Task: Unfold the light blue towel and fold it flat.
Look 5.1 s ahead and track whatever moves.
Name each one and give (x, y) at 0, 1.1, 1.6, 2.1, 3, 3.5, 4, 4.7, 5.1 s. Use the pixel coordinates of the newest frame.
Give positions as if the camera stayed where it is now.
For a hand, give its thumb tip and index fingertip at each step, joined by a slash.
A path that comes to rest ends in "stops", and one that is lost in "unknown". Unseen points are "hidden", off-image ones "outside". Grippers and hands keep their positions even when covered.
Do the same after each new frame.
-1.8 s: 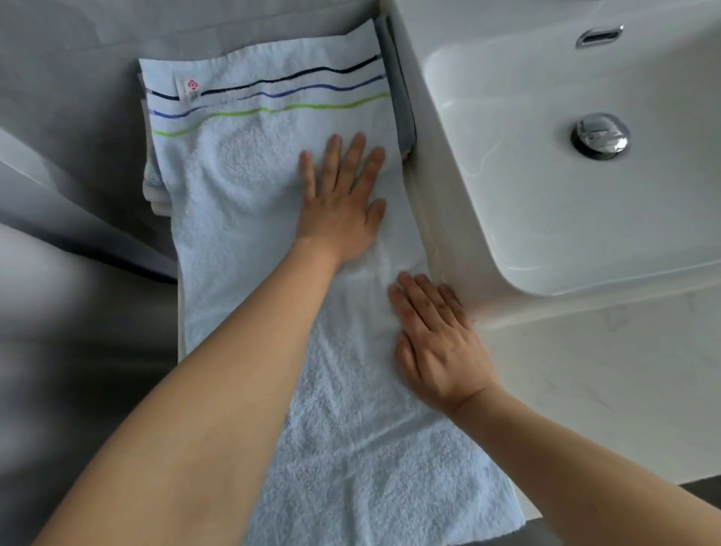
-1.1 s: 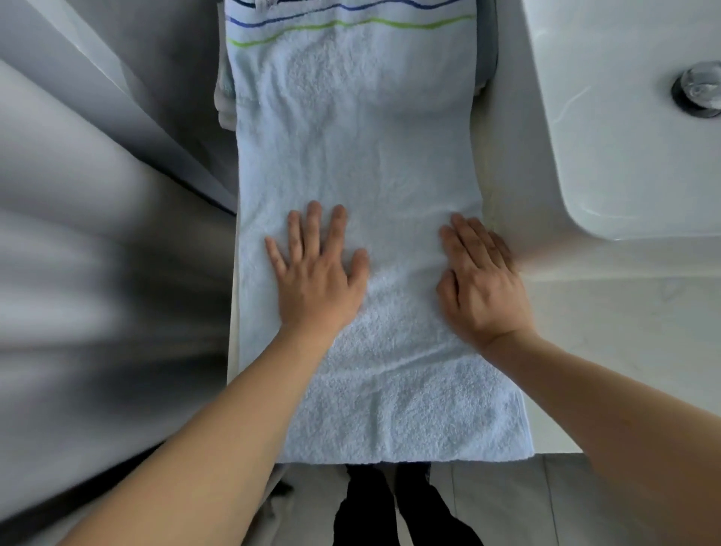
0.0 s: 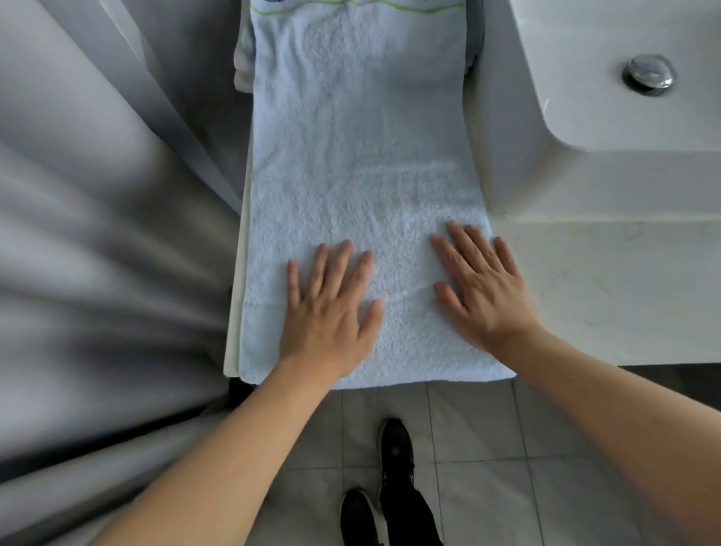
light blue striped towel: (366, 175) (365, 174) (367, 174) (367, 166) (366, 143) (364, 139) (368, 123) (366, 108) (365, 62)
left hand: (378, 296)/(365, 247) (369, 286)/(387, 281) (360, 307)/(349, 322) (340, 242)/(333, 243) (324, 237)/(322, 243) (309, 231)/(310, 240) (292, 143)/(286, 155) (291, 158)/(288, 156) (270, 48)/(267, 64)
right hand: (441, 281)/(439, 235) (444, 281)/(442, 235) (444, 281)/(441, 235) (445, 282)/(441, 236) (486, 269)/(469, 281) (427, 177)/(431, 178) (435, 171)/(435, 175) (448, 157)/(435, 157) outside/(477, 20)

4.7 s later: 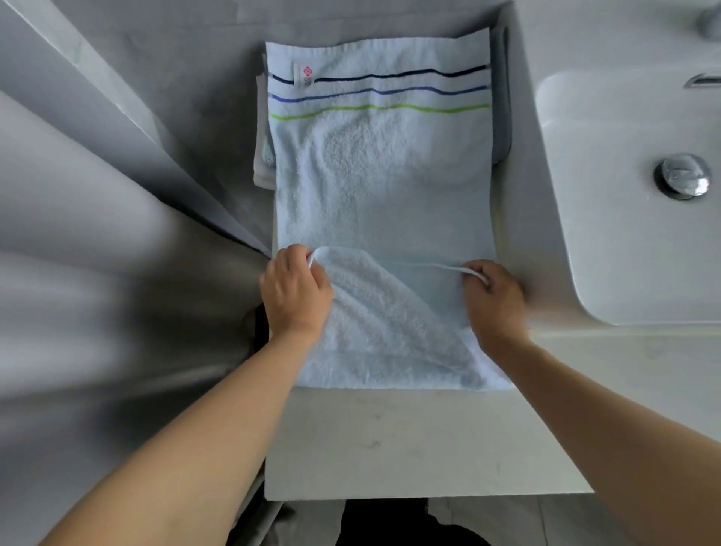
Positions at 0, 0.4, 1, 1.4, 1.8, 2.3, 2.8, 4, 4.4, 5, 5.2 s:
light blue striped towel: (389, 220) (390, 195) (391, 156) (388, 155) (392, 158) (389, 155) (386, 159) (384, 145) (386, 160) (386, 145) (384, 124)
left hand: (314, 266)/(311, 262) (293, 181)/(290, 193) (289, 57)/(287, 73) (283, 54)/(274, 79) (301, 58)/(296, 59) (300, 52)/(296, 56) (300, 45)/(298, 62) (285, 184)/(278, 206) (296, 231)/(276, 231) (292, 219)/(297, 222) (256, 203)/(257, 188)
right hand: (472, 274)/(458, 274) (515, 136)/(506, 153) (501, 7)/(506, 9) (489, 22)/(497, 30) (486, 23)/(495, 38) (454, 49)/(464, 24) (382, 90)/(391, 64) (422, 177)/(440, 150) (470, 243)/(491, 221) (476, 206)/(471, 196) (509, 177)/(501, 165)

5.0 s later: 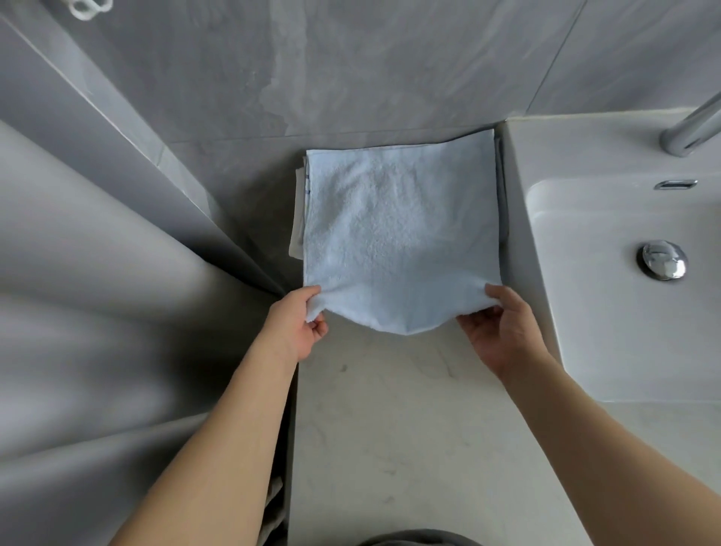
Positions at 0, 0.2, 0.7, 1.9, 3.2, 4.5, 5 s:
light blue striped towel: (402, 236) (402, 222) (398, 197) (398, 186) (402, 190) stops
left hand: (323, 293)/(326, 294) (295, 281)/(295, 268) (304, 200)/(306, 209) (314, 194)/(311, 208) (371, 190)/(359, 156) (332, 261)/(312, 238) (321, 226)/(317, 225)
right hand: (477, 289)/(474, 281) (505, 268)/(498, 258) (506, 171)/(489, 169) (404, 195)/(416, 162) (424, 188)/(442, 157) (458, 266)/(447, 262) (452, 222)/(447, 228)

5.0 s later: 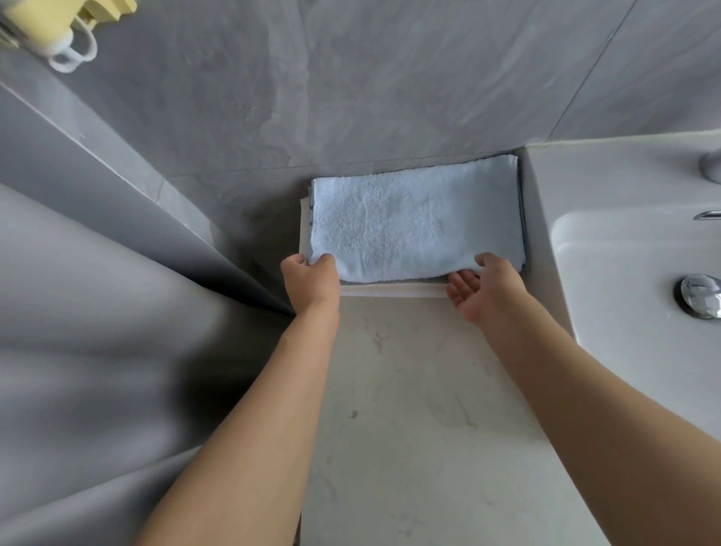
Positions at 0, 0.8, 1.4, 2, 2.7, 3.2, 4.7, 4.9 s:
light blue striped towel: (417, 222) (410, 221) (409, 227) (454, 320) outside outside outside outside
left hand: (327, 265)/(323, 262) (345, 211)/(339, 208) (336, 209)/(344, 209) (394, 277)/(428, 277) outside outside outside outside
right hand: (468, 258)/(462, 262) (470, 213)/(479, 223) (477, 217)/(469, 208) (527, 313)/(522, 283) outside outside outside outside

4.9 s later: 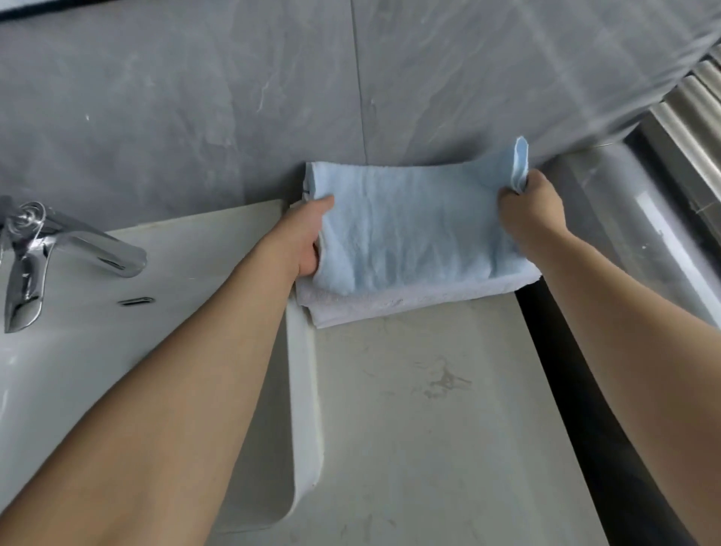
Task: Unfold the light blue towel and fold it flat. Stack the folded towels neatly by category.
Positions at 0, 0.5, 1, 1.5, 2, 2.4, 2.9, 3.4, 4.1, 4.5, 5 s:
light blue striped towel: (417, 225) (413, 229) (413, 231) (417, 237) (435, 197) stops
left hand: (336, 193)/(346, 204) (316, 203)/(316, 210) (354, 225)/(353, 189) (356, 223)/(327, 188) (305, 285)/(279, 251) (170, 388)/(157, 347) outside outside outside outside outside
right hand: (512, 192)/(506, 187) (509, 186)/(520, 186) (447, 205)/(461, 170) (466, 207)/(487, 176) (380, 298)/(395, 255) (235, 391)/(256, 335) outside outside outside outside outside

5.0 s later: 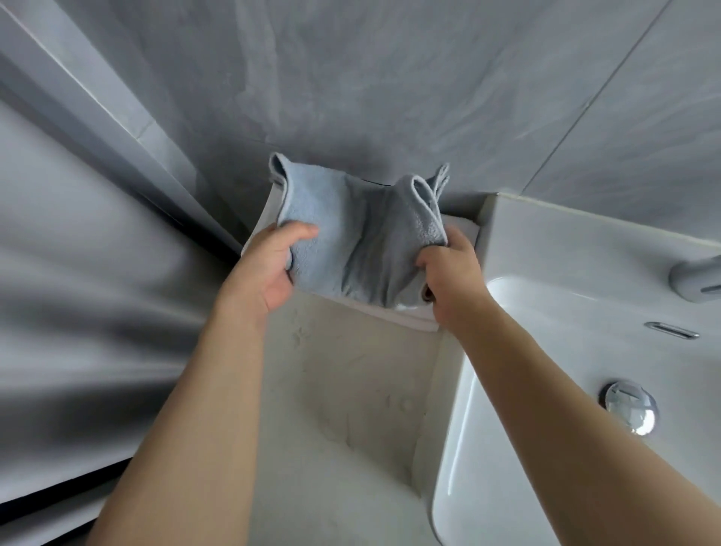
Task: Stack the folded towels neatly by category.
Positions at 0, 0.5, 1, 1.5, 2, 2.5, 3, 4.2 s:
gray towel: (360, 236) (508, 470) outside outside outside outside outside outside
left hand: (322, 233)/(327, 223) (445, 485)/(475, 379) outside outside outside outside outside (618, 470)/(602, 425)
right hand: (424, 262)/(418, 243) (579, 416)/(533, 397) outside outside outside outside outside outside/(716, 447)

